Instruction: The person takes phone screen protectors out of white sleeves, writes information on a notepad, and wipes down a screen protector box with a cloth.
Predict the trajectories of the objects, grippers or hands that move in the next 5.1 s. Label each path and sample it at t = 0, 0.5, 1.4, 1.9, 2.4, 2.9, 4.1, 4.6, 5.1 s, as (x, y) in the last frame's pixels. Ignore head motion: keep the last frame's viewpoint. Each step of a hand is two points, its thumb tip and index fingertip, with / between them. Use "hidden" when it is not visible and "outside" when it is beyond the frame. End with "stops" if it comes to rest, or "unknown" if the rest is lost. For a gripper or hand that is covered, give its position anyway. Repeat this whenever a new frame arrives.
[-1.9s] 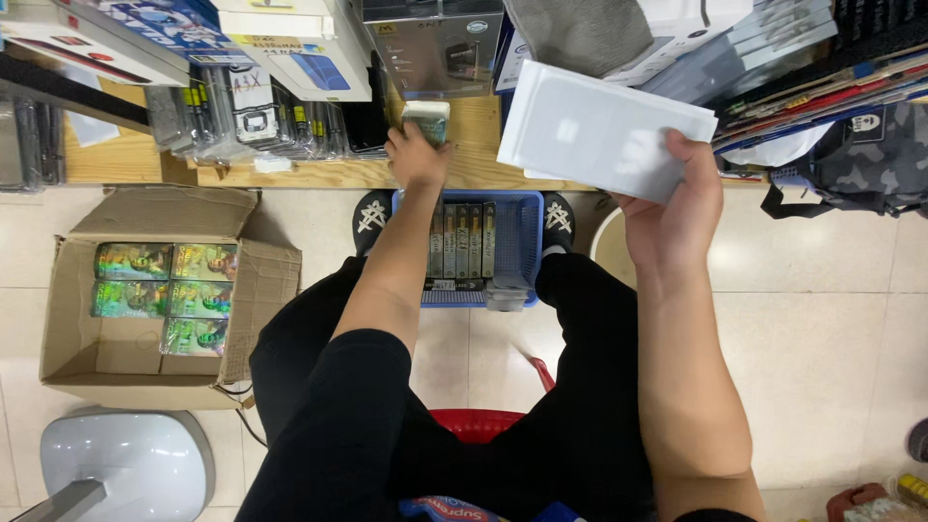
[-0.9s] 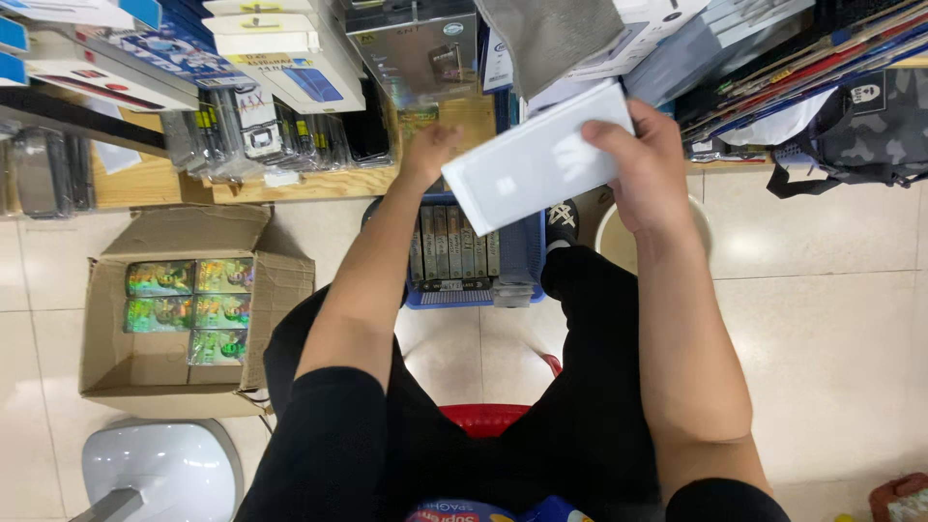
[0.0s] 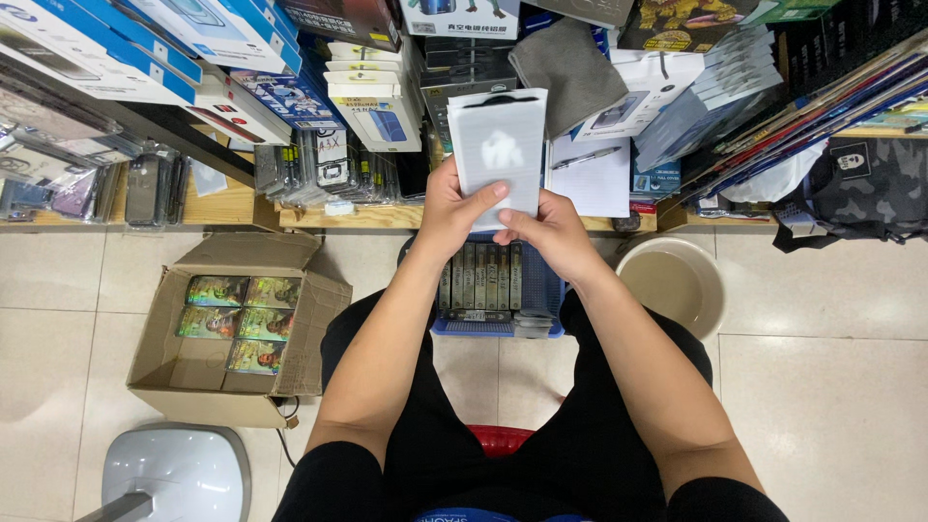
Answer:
stack of white sleeves: (499, 157) (503, 166) (509, 209) (494, 199) (495, 194) (496, 192) hidden (498, 180) (498, 180)
single white sleeve: hidden hidden hidden hidden hidden hidden (486, 208) (528, 271) (552, 313)
black screen protector with gorilla print: hidden hidden hidden hidden hidden hidden (486, 168) (543, 226) (624, 188)
left hand: (506, 193)/(496, 173) (511, 193)/(497, 177) (515, 262)/(498, 241) (536, 363)/(526, 338) (545, 369)/(530, 344) (533, 355)/(527, 330) (451, 183)/(499, 183) (501, 238)/(555, 240) (546, 285)/(604, 305)
right hand: (501, 220)/(501, 217) (501, 210)/(505, 210) (494, 236)/(511, 232) (484, 210)/(512, 204) (483, 223)/(514, 209) (499, 209)/(507, 215) (488, 251)/(482, 253) (607, 210)/(530, 173) (714, 139)/(657, 106)

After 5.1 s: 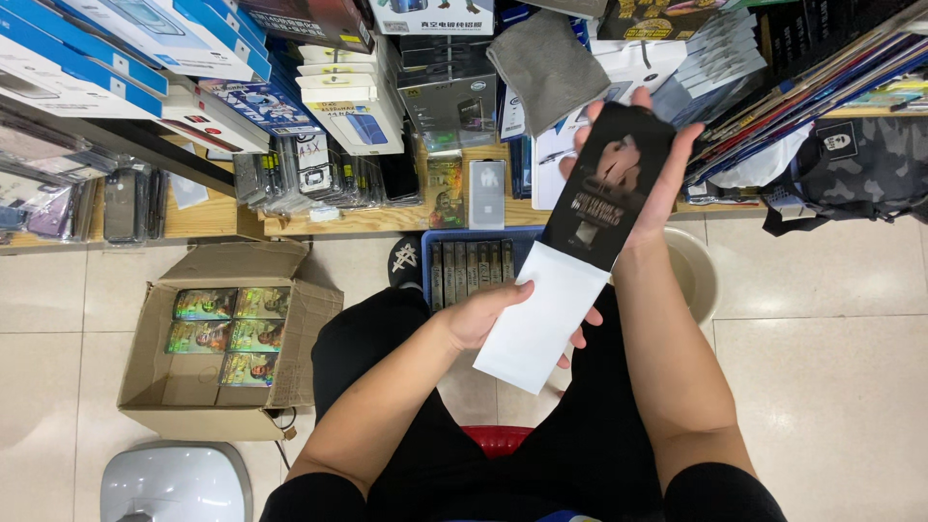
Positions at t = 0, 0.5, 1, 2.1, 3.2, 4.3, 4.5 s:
single white sleeve: (541, 318) (507, 304) (465, 256) (412, 239) (438, 244) hidden hidden
black screen protector with gorilla print: (608, 187) (518, 247) (489, 254) (431, 213) (465, 228) (495, 258) (488, 255)
left hand: (533, 290)/(593, 306) (478, 224)/(557, 249) (453, 208)/(526, 228) (377, 178)/(454, 172) (427, 190)/(479, 189) (475, 224)/(503, 217) (478, 213)/(506, 201)
right hand: (696, 134)/(637, 103) (586, 163)/(535, 152) (543, 176)/(538, 181) (449, 346)/(415, 298) (477, 318)/(448, 259) (484, 276)/(467, 206) (503, 247)/(494, 178)

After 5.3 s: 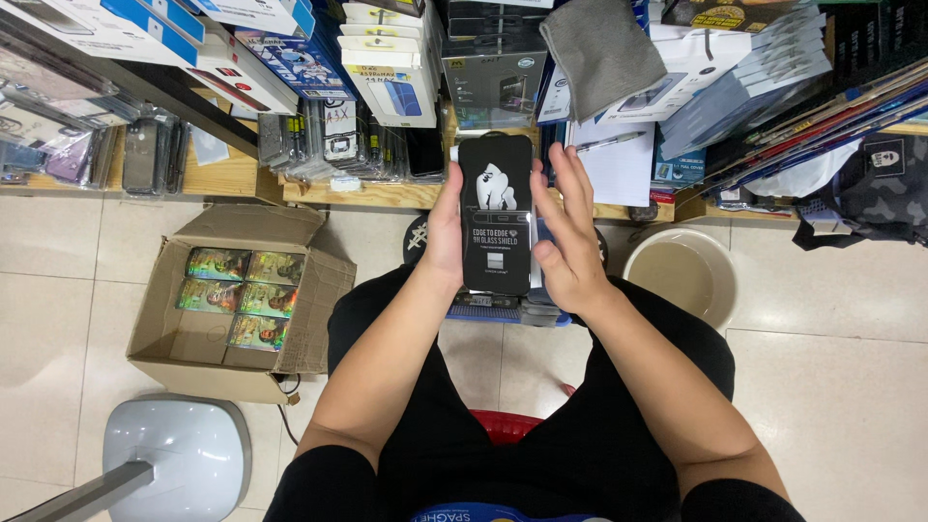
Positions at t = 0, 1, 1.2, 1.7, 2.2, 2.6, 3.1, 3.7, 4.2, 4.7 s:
single white sleeve: (468, 215) (452, 209) (459, 213) (494, 230) (468, 219) (471, 227) (498, 236) (520, 231) (522, 211) (493, 214)
black screen protector with gorilla print: (496, 213) (440, 173) (450, 174) (489, 190) (457, 180) (473, 187) (506, 193) (540, 212) (539, 224) (591, 226)
left hand: (461, 153)/(524, 163) (377, 145)/(412, 110) (386, 147)/(421, 112) (432, 155)/(464, 132) (393, 148)/(445, 120) (422, 151)/(440, 116) (487, 181)/(504, 140) (560, 257)/(541, 160) (565, 253)/(521, 150) (529, 213)/(493, 142)
right hand: (540, 250)/(536, 177) (511, 291)/(496, 224) (508, 293)/(496, 225) (497, 312)/(480, 257) (525, 294)/(509, 229) (512, 318)/(483, 262) (534, 273)/(504, 220) (593, 221)/(544, 176) (573, 226)/(544, 166) (650, 191)/(560, 161)

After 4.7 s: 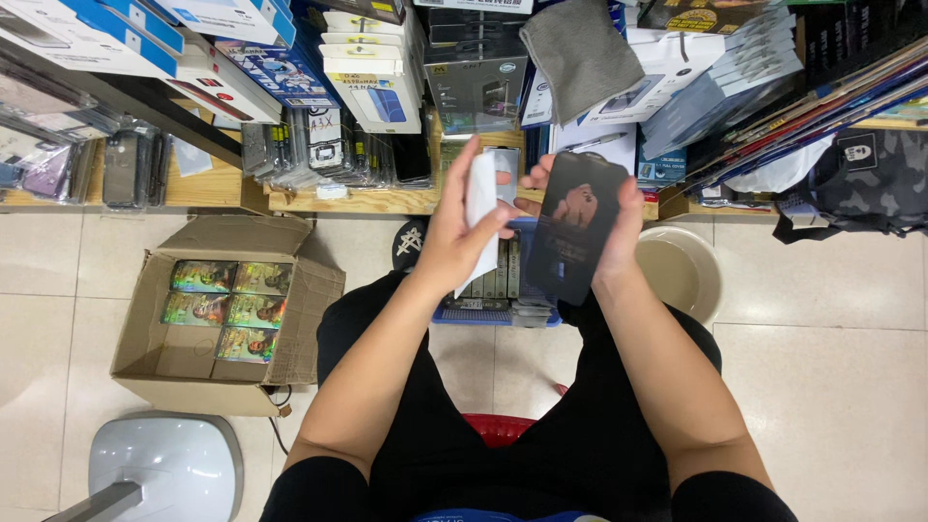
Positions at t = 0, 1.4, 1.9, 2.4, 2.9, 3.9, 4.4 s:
single white sleeve: (478, 218) (490, 219) (491, 214) (521, 211) (475, 231) (477, 243) (464, 226)
black screen protector with gorilla print: (576, 226) (563, 225) (564, 225) (541, 195) (497, 218) (495, 226) (480, 205)
left hand: (513, 216)/(477, 146) (514, 216)/(498, 163) (513, 218)/(496, 163) (542, 227)/(531, 168) (456, 181)/(528, 192) (471, 191)/(514, 194) (444, 158)/(506, 167)
right hand: (631, 191)/(543, 163) (636, 181)/(544, 157) (637, 193)/(547, 160) (547, 203)/(560, 160) (571, 198)/(567, 189) (509, 278)/(484, 221) (477, 337)/(446, 280)

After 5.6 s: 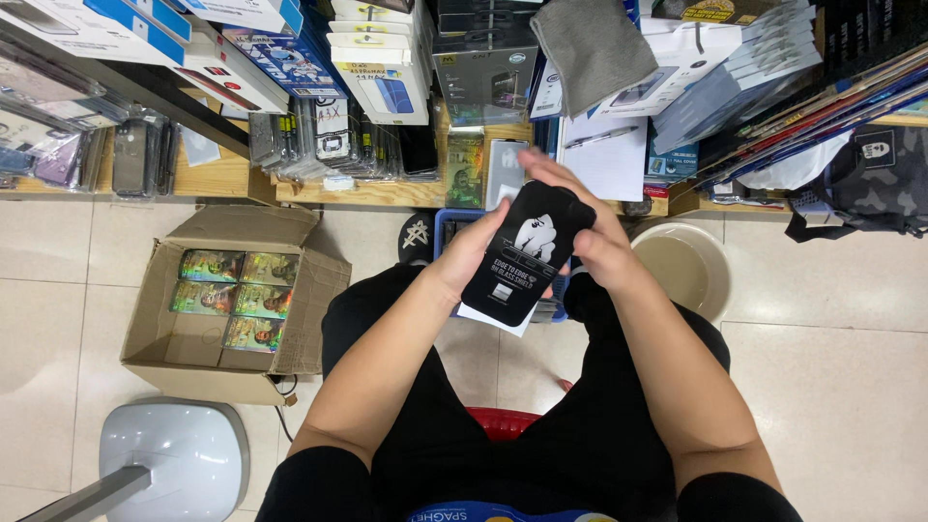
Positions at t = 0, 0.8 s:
single white sleeve: (496, 281) (521, 251)
black screen protector with gorilla print: (526, 254) (660, 194)
left hand: (519, 210)/(561, 236) (542, 249)/(517, 256)
right hand: (584, 252)/(532, 173) (776, 159)/(656, 123)

